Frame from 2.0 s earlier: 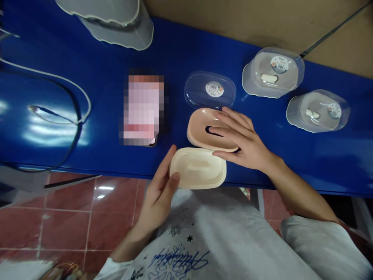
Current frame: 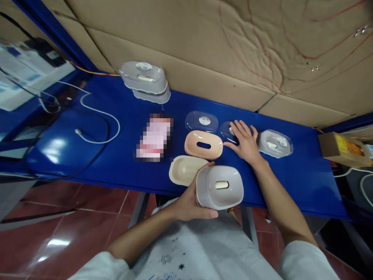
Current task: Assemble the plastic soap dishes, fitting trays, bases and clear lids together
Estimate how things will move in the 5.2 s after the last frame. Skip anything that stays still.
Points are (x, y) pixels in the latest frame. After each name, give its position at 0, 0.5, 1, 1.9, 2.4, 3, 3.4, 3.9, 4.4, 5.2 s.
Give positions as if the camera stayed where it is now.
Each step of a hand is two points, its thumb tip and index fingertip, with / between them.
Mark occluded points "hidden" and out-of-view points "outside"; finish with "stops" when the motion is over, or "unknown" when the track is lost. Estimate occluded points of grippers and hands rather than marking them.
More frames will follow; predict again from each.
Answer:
grey slotted soap dish tray: (220, 187) (218, 180) (236, 158) (241, 141) stops
cream soap dish base: hidden hidden (227, 198) (233, 164) stops
clear oval lid with sticker: (231, 131) (237, 120) stops
grey slotted soap dish tray: (274, 145) (274, 145) (274, 145) (274, 145) (275, 158) (243, 190) (242, 188) (262, 173) (271, 155) (271, 155)
cream soap dish base: hidden hidden hidden hidden hidden hidden hidden (247, 190) (253, 192) (270, 181)
clear oval lid with sticker: (277, 142) (277, 142) (277, 142) (277, 142) (280, 155) (284, 138) (267, 133) stops
left hand: (219, 223)/(213, 162) (214, 207)/(212, 163) (229, 224)/(219, 174) (217, 190)/(221, 175) (228, 208)/(238, 192) (248, 214)/(230, 167) (245, 210)/(228, 161) (246, 209)/(228, 163) (251, 217)/(235, 169) (189, 178)/(197, 173)
right hand: (224, 140)/(229, 123) (222, 211)/(213, 177) (238, 172)/(234, 157) (253, 166)/(252, 150) (269, 165)/(282, 147) (271, 149)/(280, 129) (274, 143)/(273, 126) (270, 189)/(261, 166) (260, 193)/(263, 163) (257, 192)/(257, 179)

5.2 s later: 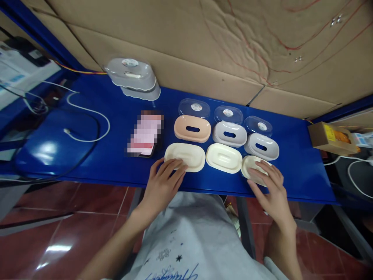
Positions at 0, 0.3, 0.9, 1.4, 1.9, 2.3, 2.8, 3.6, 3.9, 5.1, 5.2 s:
peach slotted soap dish tray: (192, 128) (192, 128) (192, 128) (179, 154) (179, 160) (179, 160) (183, 166) (191, 167) stops
cream soap dish base: (185, 156) (184, 161) (173, 167) (174, 170) hidden hidden hidden hidden hidden hidden hidden
clear oval lid with sticker: (194, 108) (194, 108) (194, 108) (194, 108) (194, 108) (190, 117) (185, 165) (193, 178) stops
left hand: (182, 172)/(189, 167) (174, 181)/(176, 172) (161, 168)/(171, 157) (157, 158)/(179, 150) (157, 163)/(171, 149) (158, 163)/(171, 149) (166, 174)/(188, 161) (179, 199)/(172, 165) (183, 189)/(166, 155) (174, 190)/(172, 167) (176, 181)/(170, 160)
right hand: (248, 182)/(247, 169) (198, 179)/(188, 171) (186, 160)/(182, 146) (190, 168)/(179, 159) (192, 128)/(183, 118) (190, 129)/(189, 110) (185, 188)/(180, 159) (205, 183)/(209, 153) (200, 184)/(215, 150) (206, 185)/(205, 157) (209, 184)/(209, 153)

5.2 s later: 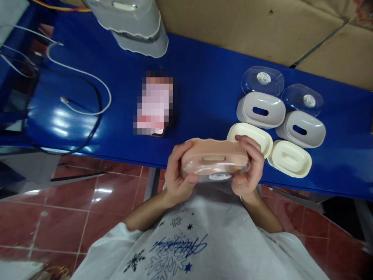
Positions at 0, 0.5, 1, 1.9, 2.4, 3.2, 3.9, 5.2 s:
peach slotted soap dish tray: (214, 156) (220, 162) (205, 141) (209, 79) stops
clear oval lid with sticker: (215, 167) (215, 156) (205, 136) (210, 71) stops
grey slotted soap dish tray: (261, 110) (261, 110) (261, 110) (261, 110) (261, 110) (215, 150) (218, 154) (208, 170)
cream soap dish base: (251, 135) (251, 135) (251, 135) (250, 140) (218, 151) hidden hidden hidden
clear oval lid with sticker: (263, 81) (263, 81) (263, 81) (263, 81) (263, 81) (263, 81) (247, 117) (209, 167)
left hand: (197, 172)/(186, 143) (189, 152)/(196, 154) (177, 138)/(185, 126) (208, 159)/(210, 144) (209, 150)/(209, 135) (196, 151)/(209, 146) (202, 150)/(210, 142) (219, 192)/(211, 144)
right hand: (239, 181)/(241, 139) (213, 201)/(238, 140) (217, 160)/(210, 131) (244, 157)/(243, 146) (246, 148)/(241, 133) (221, 176)/(207, 170) (239, 132)/(247, 98) (211, 192)/(199, 174)

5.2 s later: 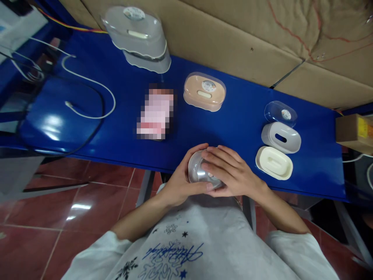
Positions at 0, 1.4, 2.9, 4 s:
grey slotted soap dish tray: (204, 170) (207, 165) (248, 102) (248, 102)
clear oval lid with sticker: (205, 166) (210, 161) (251, 95) (251, 95)
grey slotted soap dish tray: (281, 138) (281, 138) (281, 138) (223, 156)
cream soap dish base: (274, 163) (274, 163) (221, 162) hidden
left hand: (214, 188)/(207, 147) (202, 162)/(202, 140) (193, 149)/(217, 151) (213, 156)/(216, 143)
right hand: (206, 193)/(195, 173) (209, 181)/(200, 161) (238, 168)/(235, 152) (221, 175)/(216, 161)

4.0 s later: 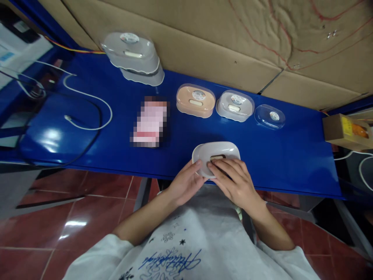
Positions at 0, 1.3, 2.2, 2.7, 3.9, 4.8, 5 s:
grey slotted soap dish tray: (216, 159) (214, 157) (213, 161) (208, 157) (229, 154) (268, 126) (268, 126)
clear oval lid with sticker: (270, 117) (267, 120) (216, 159) (212, 163) (231, 149) (270, 122) (270, 122)
left hand: (204, 159)/(209, 147) (198, 153)/(201, 141) (196, 154)/(205, 151) (207, 176)/(200, 150) (195, 151)/(206, 149) (202, 160)/(208, 159) (199, 160)/(204, 159)
right hand: (215, 177)/(207, 164) (257, 131)/(264, 116) (214, 181)/(220, 151) (215, 188)/(228, 148) (235, 172)/(250, 142) (238, 139)/(249, 110) (206, 123)/(202, 99)

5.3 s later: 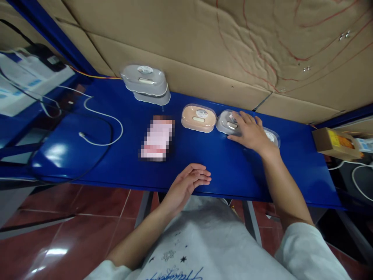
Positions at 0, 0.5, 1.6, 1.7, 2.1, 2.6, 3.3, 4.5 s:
peach slotted soap dish tray: (199, 119) (199, 119) (199, 119) (199, 119) (199, 119) (199, 119) (199, 119) (216, 173)
clear oval lid with sticker: (199, 114) (199, 114) (199, 114) (199, 114) (199, 114) (199, 114) (199, 114) (230, 130)
grey slotted soap dish tray: (230, 124) (206, 159) (195, 167) (195, 170) (196, 169) (195, 168) (197, 145) (197, 145)
cream soap dish base: hidden hidden hidden hidden hidden (187, 186) (190, 175) (181, 171)
clear oval lid with sticker: (231, 119) (207, 154) (196, 160) (200, 150) (196, 128) stops
left hand: (201, 171)/(205, 171) (211, 185)/(220, 167) (169, 163)/(190, 158) (170, 163)/(188, 158) (173, 163)/(189, 159) (169, 165)/(187, 160) (185, 187)/(173, 163) (219, 192)/(200, 156)
right hand: (227, 137)/(231, 114) (208, 135)/(200, 122) (205, 184)/(197, 147) (203, 169)/(199, 137) (197, 142)/(196, 123) (200, 186)/(192, 155) (205, 147)/(200, 128) (221, 144)/(225, 117)

